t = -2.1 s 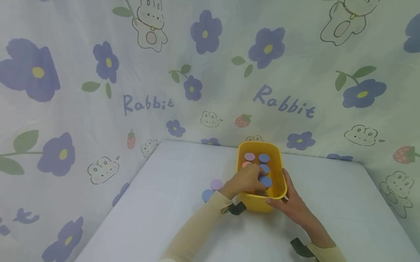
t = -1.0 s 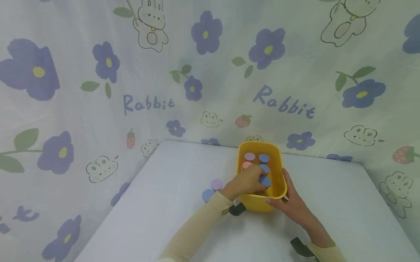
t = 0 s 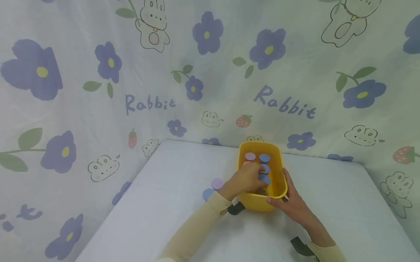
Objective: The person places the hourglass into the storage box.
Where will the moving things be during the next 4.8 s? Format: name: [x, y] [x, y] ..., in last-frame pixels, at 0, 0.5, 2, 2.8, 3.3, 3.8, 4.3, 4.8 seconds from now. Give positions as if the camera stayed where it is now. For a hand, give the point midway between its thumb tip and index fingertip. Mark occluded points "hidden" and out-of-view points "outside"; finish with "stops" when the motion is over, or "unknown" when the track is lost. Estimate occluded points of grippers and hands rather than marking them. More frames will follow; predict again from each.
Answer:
blue hourglass: [209, 196] hidden [209, 200] [209, 201] [209, 201] [210, 200] [214, 198] [221, 190]
left hand: [260, 179] [244, 169] [201, 194] [201, 198] [201, 198] [203, 197] [207, 194] [214, 184]

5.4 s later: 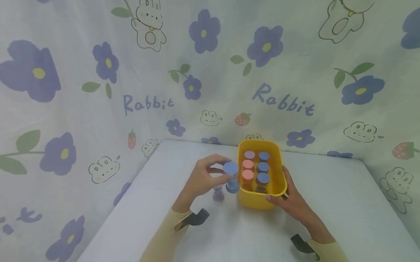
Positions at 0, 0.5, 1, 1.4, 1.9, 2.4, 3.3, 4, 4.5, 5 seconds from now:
blue hourglass: [232, 177] [245, 170] [254, 174] [260, 177] [264, 181] [265, 185] [267, 188] stops
left hand: [225, 170] [239, 164] [250, 167] [257, 174] [260, 178] [262, 183] [263, 188] [262, 191] stops

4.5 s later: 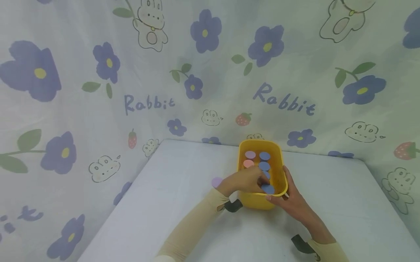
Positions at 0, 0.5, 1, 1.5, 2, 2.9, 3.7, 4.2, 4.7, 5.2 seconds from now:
left hand: [262, 192] [262, 192] [261, 190] [261, 191] [256, 188] [218, 162] [205, 165] [206, 173] [209, 180] [212, 185]

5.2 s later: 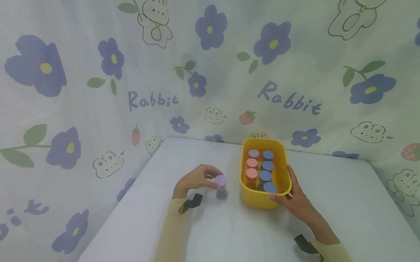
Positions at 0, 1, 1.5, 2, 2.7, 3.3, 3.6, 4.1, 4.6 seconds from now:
purple hourglass: [221, 187] [223, 175] [225, 172] [226, 169] [232, 165] [240, 165] [245, 167] [252, 173] [253, 176]
left hand: [215, 183] [218, 170] [219, 167] [220, 163] [226, 159] [234, 161] [239, 163] [247, 169] [250, 172]

